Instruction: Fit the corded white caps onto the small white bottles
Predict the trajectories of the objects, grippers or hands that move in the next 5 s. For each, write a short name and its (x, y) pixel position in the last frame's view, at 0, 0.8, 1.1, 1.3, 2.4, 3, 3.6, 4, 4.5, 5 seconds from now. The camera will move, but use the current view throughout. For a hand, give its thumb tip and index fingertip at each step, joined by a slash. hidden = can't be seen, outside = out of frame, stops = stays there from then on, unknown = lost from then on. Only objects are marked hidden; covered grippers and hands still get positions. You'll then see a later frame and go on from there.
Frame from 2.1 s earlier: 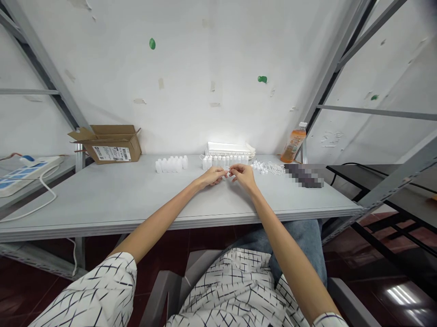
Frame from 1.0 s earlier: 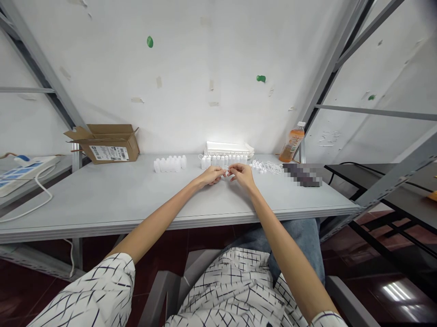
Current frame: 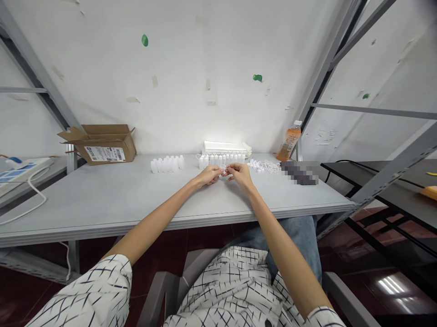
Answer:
small white bottle: (220, 174) (220, 174) (221, 173) (220, 173) (222, 173) (221, 174) (222, 173) (215, 168) (210, 167) (210, 165)
corded white cap: (224, 173) (224, 173) (224, 172) (224, 172) (226, 173) (224, 174) (226, 171) (216, 165) (211, 162) (210, 161)
left hand: (226, 170)/(223, 176) (225, 170)/(223, 176) (225, 170)/(221, 176) (225, 170)/(222, 176) (226, 171)/(223, 177) (225, 174)/(221, 180) (226, 176)/(224, 175) (217, 170)/(214, 171) (213, 170)/(207, 173) (210, 170)/(206, 172)
right hand: (227, 168)/(227, 168) (225, 169)/(226, 170) (227, 168)/(226, 169) (226, 168)/(226, 169) (227, 170)/(226, 172) (225, 173)/(225, 176) (230, 166)/(229, 167) (230, 168)/(227, 170) (229, 171)/(226, 175) (228, 174)/(224, 177)

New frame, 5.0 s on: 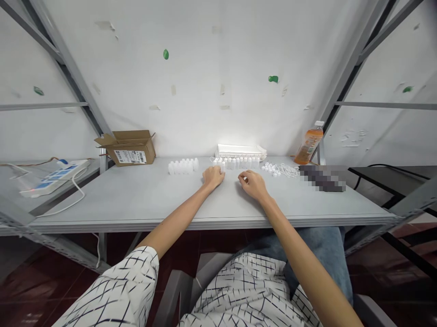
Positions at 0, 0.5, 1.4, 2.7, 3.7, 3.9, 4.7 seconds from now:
small white bottle: hidden hidden hidden (199, 174) (222, 175) (231, 175) (232, 179)
left hand: (223, 173)/(219, 175) (224, 178)/(220, 178) (194, 167)/(194, 167) (202, 169)/(202, 170) (229, 176)/(221, 179) (237, 179)/(231, 180) (238, 180)/(232, 182)
right hand: (241, 178)/(238, 180) (241, 180)/(238, 182) (241, 182)/(238, 185) (241, 182)/(238, 185) (249, 174)/(245, 174) (276, 168)/(274, 165) (291, 176)/(289, 177)

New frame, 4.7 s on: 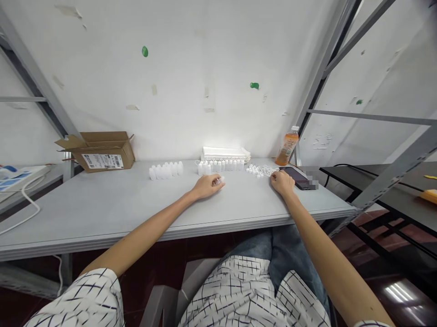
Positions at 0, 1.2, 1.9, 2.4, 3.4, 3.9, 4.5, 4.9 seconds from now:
corded white cap: (272, 176) (233, 174) (223, 176) (222, 182) (223, 180) stops
left hand: (224, 183)/(218, 185) (225, 176)/(219, 178) (222, 179)/(219, 184) (223, 183)/(219, 187) (223, 184)/(224, 175) (222, 184)/(224, 173) (223, 181)/(224, 172) (222, 178)/(225, 181)
right hand: (273, 177)/(271, 178) (231, 172)/(229, 173) (224, 177)/(224, 175) (225, 183)/(221, 184) (224, 179)/(222, 180) stops

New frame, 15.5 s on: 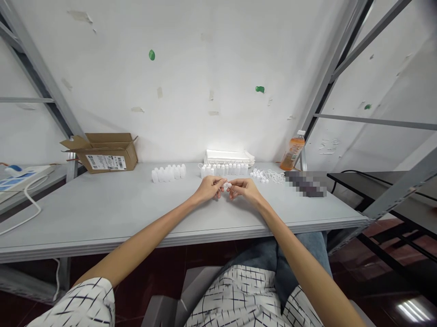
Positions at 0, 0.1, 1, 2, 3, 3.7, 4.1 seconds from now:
left hand: (229, 179)/(225, 189) (229, 178)/(226, 189) (233, 185)/(231, 192) (236, 182)/(231, 185) (236, 181)/(233, 182) (237, 184)/(233, 184) (236, 181)/(230, 183)
right hand: (229, 187)/(226, 187) (229, 187)/(225, 187) (232, 182)/(232, 181) (234, 179)/(234, 180) (233, 182)/(231, 184) (237, 182)/(236, 185) (235, 184)/(234, 186)

